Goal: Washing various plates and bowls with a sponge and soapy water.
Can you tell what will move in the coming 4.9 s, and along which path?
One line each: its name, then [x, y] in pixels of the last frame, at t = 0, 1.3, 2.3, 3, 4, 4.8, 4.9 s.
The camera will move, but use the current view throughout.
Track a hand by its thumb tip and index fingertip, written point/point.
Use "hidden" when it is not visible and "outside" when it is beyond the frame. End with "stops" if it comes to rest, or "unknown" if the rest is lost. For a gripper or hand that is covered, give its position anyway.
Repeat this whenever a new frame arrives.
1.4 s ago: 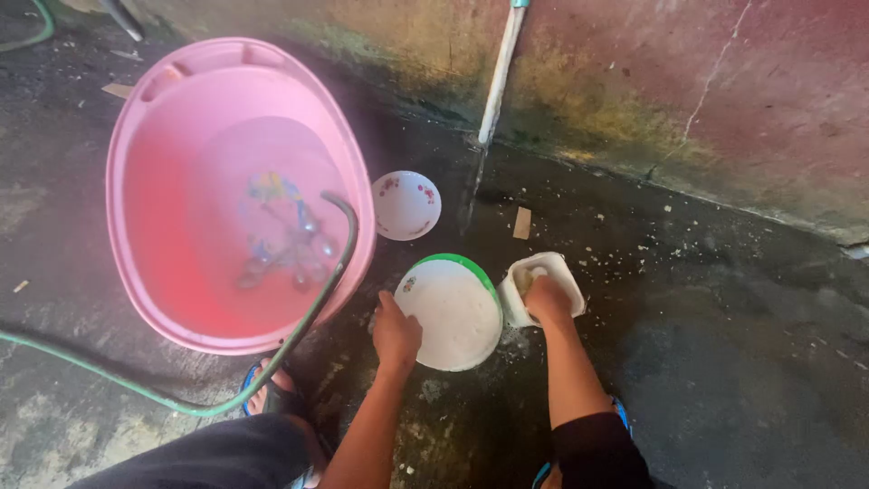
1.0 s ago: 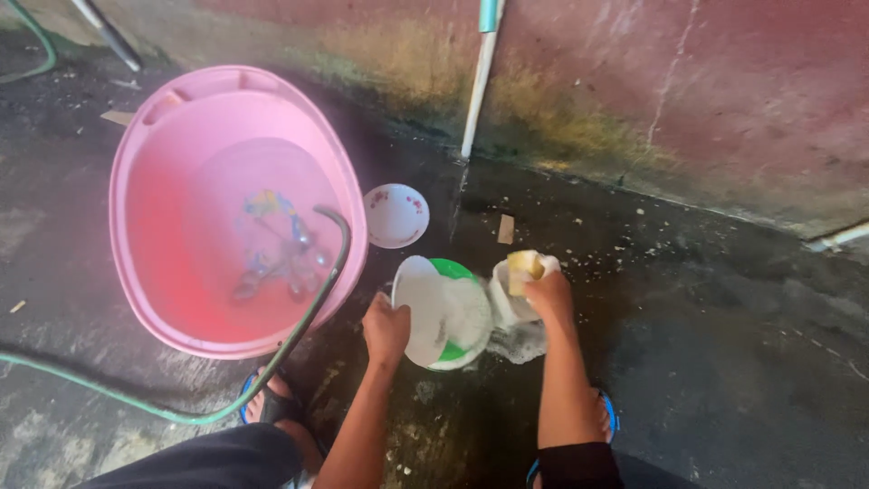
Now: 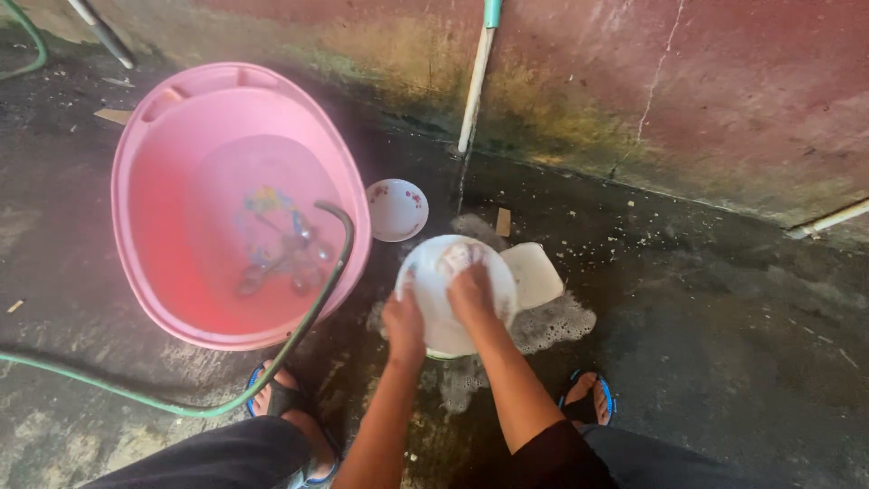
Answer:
yellow sponge: [458, 259] [505, 258] [433, 271] [476, 244] [427, 276] [450, 258] [469, 253]
white floral plate: [455, 295] [458, 294] [443, 276] [471, 303] [431, 285] [446, 295] [447, 290]
left hand: [407, 280]/[415, 282] [430, 303]/[428, 296] [387, 271]/[409, 274] [412, 280]/[427, 283] [361, 275]/[382, 267] [383, 278]/[407, 287] [379, 272]/[403, 288]
right hand: [445, 296]/[441, 276] [514, 250]/[492, 241] [428, 273]/[430, 248] [462, 238]/[457, 237] [426, 280]/[426, 252] [434, 265]/[435, 239] [455, 246]/[461, 241]

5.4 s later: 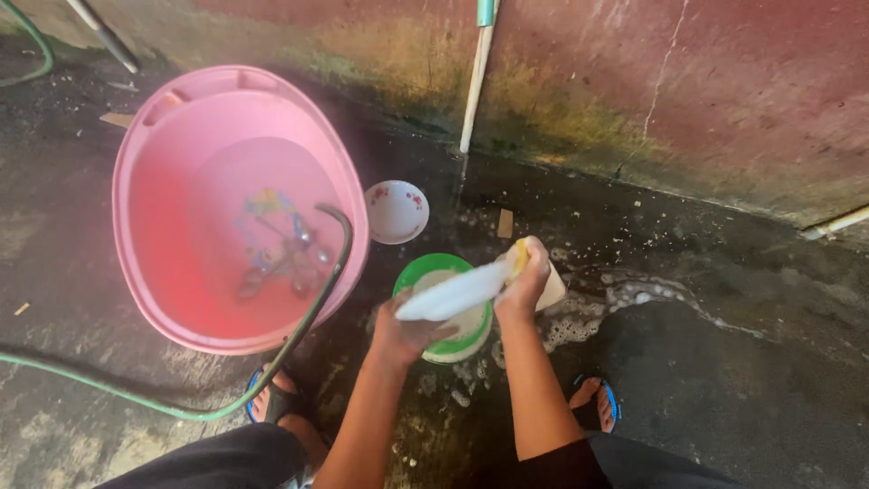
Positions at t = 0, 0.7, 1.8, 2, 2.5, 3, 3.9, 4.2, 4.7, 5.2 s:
yellow sponge: [517, 258] [427, 266] [489, 277] [497, 285] [525, 288] [502, 284] [456, 276] [464, 299] [445, 276] [454, 269]
white floral plate: [455, 292] [442, 289] [302, 263] [294, 273] [271, 243] stops
green plastic plate: [443, 303] [443, 303] [443, 303] [443, 303] [446, 303] [442, 304] [436, 308] [434, 306] [429, 292] [428, 288]
left hand: [407, 291]/[434, 289] [394, 274]/[404, 268] [292, 291]/[287, 274] [297, 292]/[291, 273] [409, 294]/[396, 288] [414, 318]/[396, 306] [398, 310]/[386, 297] [400, 301]/[389, 281] [382, 286]/[381, 277] [375, 282]/[385, 278]
right hand: [533, 244]/[525, 241] [420, 279]/[423, 248] [479, 282]/[476, 266] [491, 290]/[489, 275] [527, 274]/[545, 262] [513, 274]/[526, 269] [459, 291]/[469, 277] [458, 312]/[474, 302] [446, 289]/[453, 257] [447, 284]/[450, 270]

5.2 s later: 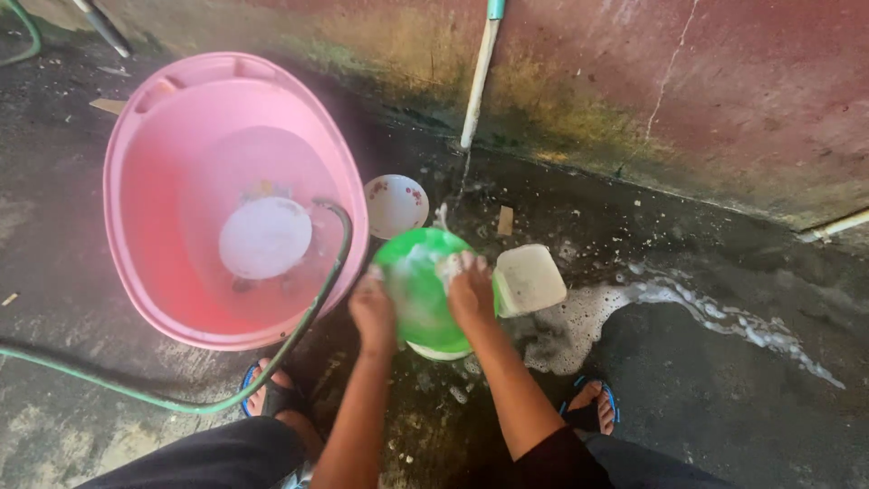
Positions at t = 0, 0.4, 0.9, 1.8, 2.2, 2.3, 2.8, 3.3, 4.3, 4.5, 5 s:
yellow sponge: [452, 268] [465, 284] [469, 289] [489, 263] [428, 282] [459, 261] [495, 248] [432, 275] [497, 247] [502, 250] [419, 273]
green plastic plate: [426, 287] [434, 300] [434, 300] [448, 286] [404, 262] [410, 269] [470, 306] [418, 267] [458, 289] [459, 297] [416, 266]
left hand: [373, 280]/[383, 276] [389, 283]/[391, 282] [393, 285]/[392, 277] [406, 280]/[405, 267] [358, 268]/[364, 261] [360, 271]/[367, 264] [449, 313]/[452, 303] [392, 265]/[413, 259] [430, 282]/[439, 284] [429, 283]/[433, 289] [375, 263]/[406, 252]
right hand: [446, 282]/[448, 269] [439, 294]/[453, 289] [458, 287]/[480, 274] [485, 254]/[495, 252] [420, 305]/[417, 276] [449, 277]/[454, 254] [510, 242]/[488, 242] [433, 278]/[447, 247] [493, 237]/[481, 228] [500, 240]/[492, 249] [406, 271]/[408, 245]

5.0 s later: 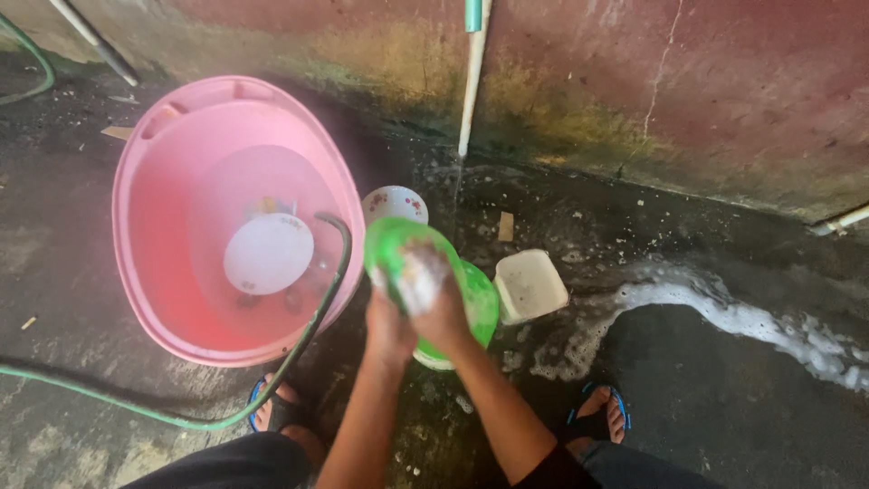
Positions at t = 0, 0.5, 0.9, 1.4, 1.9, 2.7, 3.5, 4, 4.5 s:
yellow sponge: [417, 278] [503, 246] [519, 281] [524, 285] [513, 282] [494, 276] [477, 302] [440, 279] [466, 270]
green plastic plate: [411, 272] [446, 290] [341, 228] [228, 198] stops
green plastic plate: [464, 312] [464, 312] [464, 312] [464, 312] [452, 276] [432, 311] [437, 309] [418, 309] [439, 323]
left hand: [375, 270]/[405, 258] [458, 316]/[456, 297] [371, 275]/[374, 245] [422, 322]/[396, 302] [423, 322]/[413, 320] [413, 328]/[397, 312] [411, 310]/[397, 290] [392, 280]/[388, 273] [423, 282]/[422, 287]
right hand: [404, 277]/[405, 251] [488, 240]/[485, 240] [520, 255]/[516, 257] [522, 269]/[533, 265] [516, 276]/[529, 271] [496, 275]/[507, 265] [479, 296]/[485, 286] [437, 284]/[440, 260] [463, 283]/[463, 268]

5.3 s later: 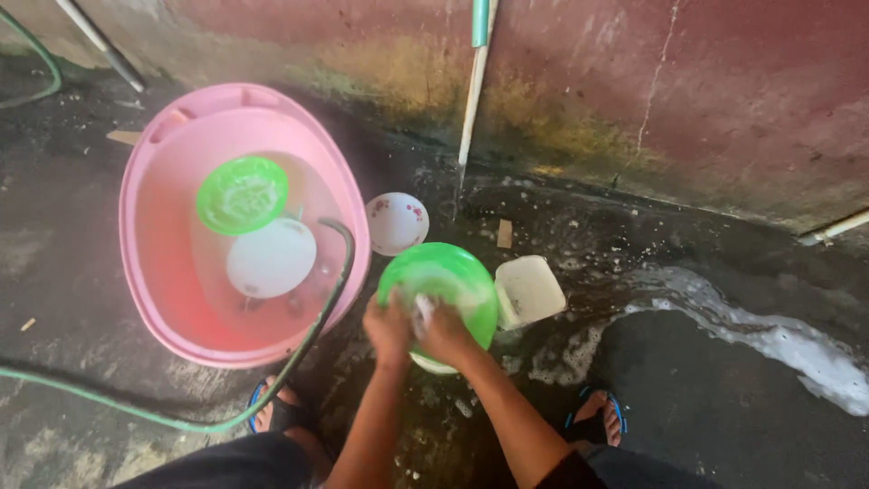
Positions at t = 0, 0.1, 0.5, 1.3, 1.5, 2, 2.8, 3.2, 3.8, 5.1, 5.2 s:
yellow sponge: [424, 311] [439, 306] [500, 272] [505, 278] [448, 289] [459, 282] [439, 274] [462, 273] [540, 278] [529, 269] [521, 263]
green plastic plate: [439, 300] [420, 297] [432, 290] [444, 278] [414, 274] [433, 281] [448, 291] [422, 268] [322, 242] [237, 262] [237, 262]
green plastic plate: [455, 336] [455, 336] [455, 336] [455, 336] [455, 336] [455, 336] [455, 336] [455, 336] [455, 336] [422, 300] [415, 294]
left hand: [393, 293]/[399, 288] [384, 294]/[380, 282] [403, 307]/[392, 295] [394, 272]/[421, 261] [393, 273]/[413, 271] [418, 281]/[439, 283] [415, 282]/[438, 284] [370, 273]/[399, 264] [352, 258]/[335, 232] [399, 303]/[385, 286] [389, 297]/[382, 283]
right hand: [414, 319]/[420, 311] [425, 314]/[434, 307] [518, 267]/[504, 257] [502, 268]/[500, 271] [440, 289]/[448, 260] [449, 288]/[465, 247] [433, 267]/[431, 252] [450, 268]/[457, 249] [534, 273]/[549, 270] [519, 271]/[537, 270] [510, 261]/[525, 259]

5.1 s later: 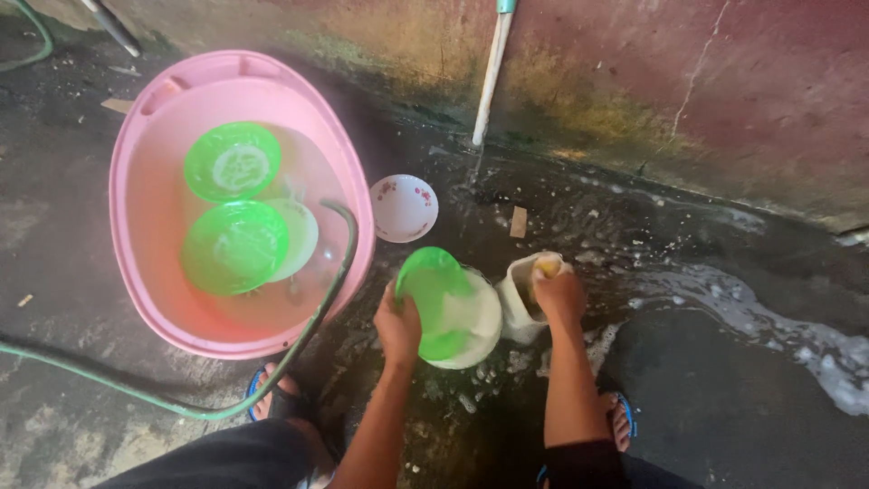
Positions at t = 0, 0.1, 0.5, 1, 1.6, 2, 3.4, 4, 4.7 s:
yellow sponge: [547, 268] [540, 262] [444, 280] [463, 267] [489, 270] [433, 298] [498, 273] [488, 271] [458, 260]
green plastic plate: [436, 303] [429, 296] [461, 298] [443, 299] [451, 301] [461, 307] [452, 271] [457, 296] [469, 331]
left hand: [410, 296]/[396, 277] [399, 289]/[393, 274] [410, 283]/[408, 276] [391, 279]/[404, 271] [396, 276]/[405, 274] [401, 280]/[414, 279] [397, 265]/[423, 251] [420, 279]/[442, 269] [462, 324]/[471, 306]
right hand: [537, 270]/[556, 269] [529, 260]/[544, 258] [434, 297]/[454, 263] [468, 281]/[474, 246] [476, 275]/[489, 257] [420, 301]/[427, 294] [496, 267]/[504, 267] [488, 260]/[499, 232] [447, 260]/[436, 257]

